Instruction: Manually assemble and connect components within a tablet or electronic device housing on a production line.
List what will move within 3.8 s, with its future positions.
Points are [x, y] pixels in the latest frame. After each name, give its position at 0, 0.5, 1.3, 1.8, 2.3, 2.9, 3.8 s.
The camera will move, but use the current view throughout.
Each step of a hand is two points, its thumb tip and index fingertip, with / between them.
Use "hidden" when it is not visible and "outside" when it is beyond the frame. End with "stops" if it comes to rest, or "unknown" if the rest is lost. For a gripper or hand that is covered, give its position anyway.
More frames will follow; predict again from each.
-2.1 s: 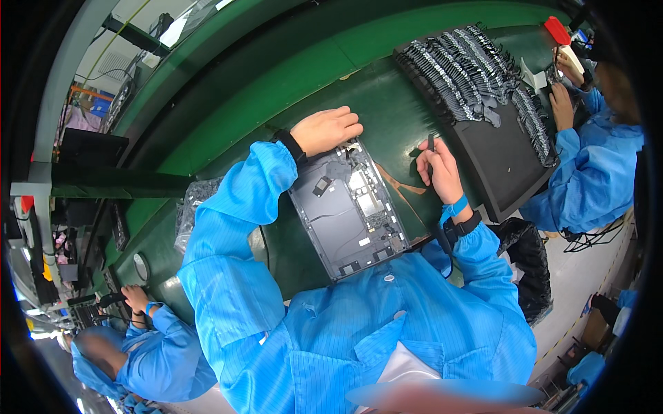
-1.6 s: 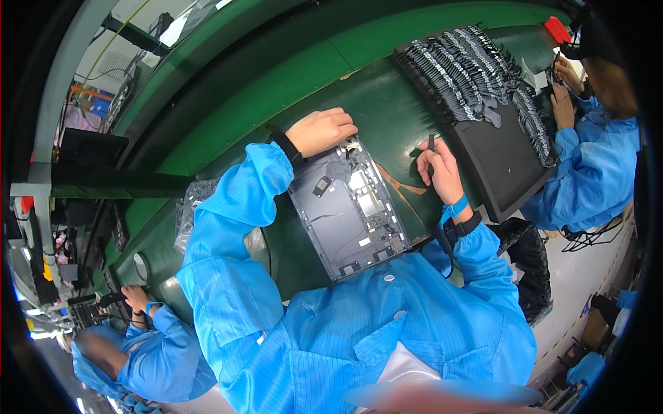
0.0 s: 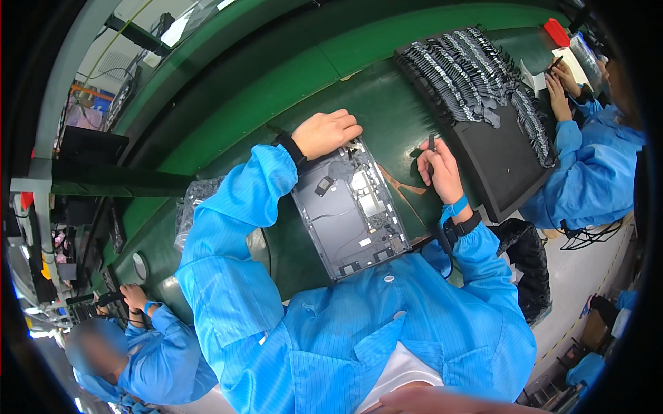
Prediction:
black pry stick tool: hidden [431, 149] [431, 149] [423, 146] [357, 159] [373, 155] [372, 150]
grey flat component with flex tail: [339, 170] [339, 170] [339, 170] [339, 170] [337, 163] [351, 142] [350, 144]
left hand: [346, 138]/[354, 132] [349, 140]/[354, 134] [339, 145]/[339, 140] [323, 187]/[318, 179] [317, 182]/[311, 171] [346, 147]/[340, 141] [349, 161]/[345, 146]

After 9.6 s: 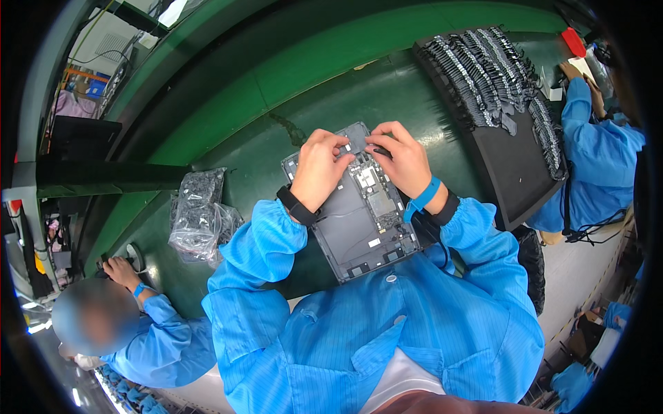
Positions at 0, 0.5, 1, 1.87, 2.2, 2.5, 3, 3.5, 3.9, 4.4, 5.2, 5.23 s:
grey tablet housing on black foam pad: [352, 203] [352, 202] [352, 203] [351, 203] [352, 202] [352, 202] [354, 202] [352, 201] [346, 206] [346, 227] [351, 258] [351, 259]
black pry stick tool: [381, 151] [382, 153] [383, 152] [385, 153] [386, 150] [388, 149] [379, 129] [399, 163] [439, 191] [450, 222] [449, 228] [449, 228]
grey flat component with flex tail: [354, 138] [354, 137] [354, 136] [356, 137] [356, 136] [357, 137] [359, 134] [360, 136] [389, 152] hidden hidden hidden
left hand: [350, 158]/[347, 141] [351, 156]/[347, 143] [350, 157]/[346, 140] [353, 157]/[348, 146] [353, 156]/[348, 146] [354, 155]/[353, 144] [356, 148]/[355, 142] [319, 206]/[307, 197] [327, 232]/[288, 200] [326, 254]/[308, 234] [319, 267]/[302, 242] [318, 269]/[303, 243]
right hand: [371, 151]/[370, 141] [372, 151]/[369, 140] [370, 153]/[369, 141] [372, 151]/[369, 140] [373, 150]/[370, 139] [370, 148]/[377, 133] [363, 144]/[376, 130] [385, 173]/[391, 164] [403, 197]/[400, 169] [410, 227]/[410, 196] [421, 228]/[408, 206] [421, 228]/[408, 207]

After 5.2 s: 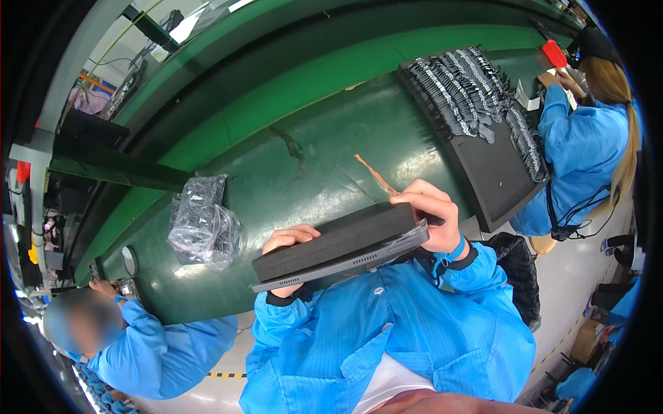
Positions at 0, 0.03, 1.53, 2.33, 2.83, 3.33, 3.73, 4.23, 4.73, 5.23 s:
grey tablet housing on black foam pad: [340, 249] [340, 250] [344, 219] [345, 226] [343, 228] [347, 230] [343, 231] [290, 145] [254, 88] [250, 89]
black pry stick tool: [430, 218] [430, 219] [423, 182] [410, 174] [426, 210] [423, 194] [406, 205] [417, 181] [417, 181] [419, 174]
grey flat component with flex tail: hidden hidden [375, 160] [379, 168] [398, 202] [388, 182] [352, 174] [284, 81] [258, 57] [258, 55]
left hand: [310, 260]/[294, 235] [309, 261]/[295, 236] [318, 242]/[305, 214] [325, 246]/[314, 219] [319, 258]/[306, 232] [321, 256]/[307, 227] [314, 243]/[309, 213] [257, 151]/[251, 139] [230, 88]/[230, 86] [232, 103]/[221, 95]
right hand: [405, 222]/[390, 198] [405, 222]/[390, 198] [393, 190]/[391, 164] [382, 183]/[384, 177] [386, 219]/[388, 185] [383, 201]/[389, 189] [373, 218]/[367, 171] [399, 182]/[402, 179] [402, 178]/[403, 184] [405, 174]/[407, 179]

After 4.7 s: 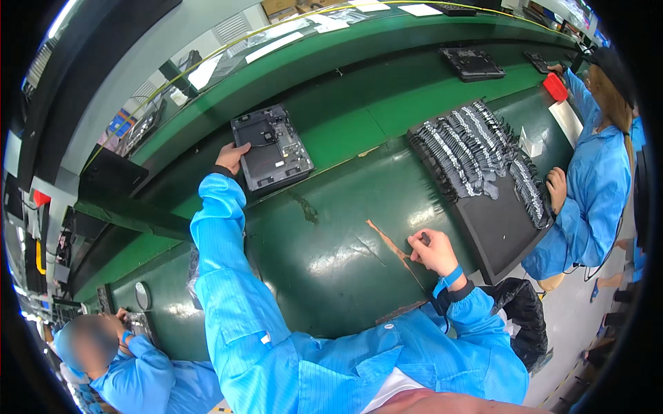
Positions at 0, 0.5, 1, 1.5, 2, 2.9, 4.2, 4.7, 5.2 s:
grey tablet housing on black foam pad: [272, 148] [268, 153] [239, 175] stops
black pry stick tool: [425, 240] [427, 234] [425, 231] [397, 211] [388, 202] [502, 187] [392, 196] [393, 191] [390, 189]
grey flat component with flex tail: [276, 113] [276, 113] [264, 119] [264, 119] [264, 119] hidden hidden hidden hidden
grey flat component with flex tail: hidden hidden hidden hidden hidden [492, 188] [355, 241] stops
left hand: [249, 143]/[248, 140] [251, 159]/[240, 150] [282, 181]/[276, 175] [335, 220]/[339, 227] [353, 237]/[351, 238] [344, 236]/[341, 237] [324, 219]/[329, 226] [333, 217]/[336, 223] [285, 212]/[296, 217]
right hand: [411, 239]/[412, 243] [414, 234]/[415, 239] [413, 232]/[415, 236] [388, 207]/[388, 218] [379, 190]/[385, 208] [496, 197]/[500, 186] [379, 201]/[390, 199] [383, 193]/[390, 196] [379, 192]/[388, 194]

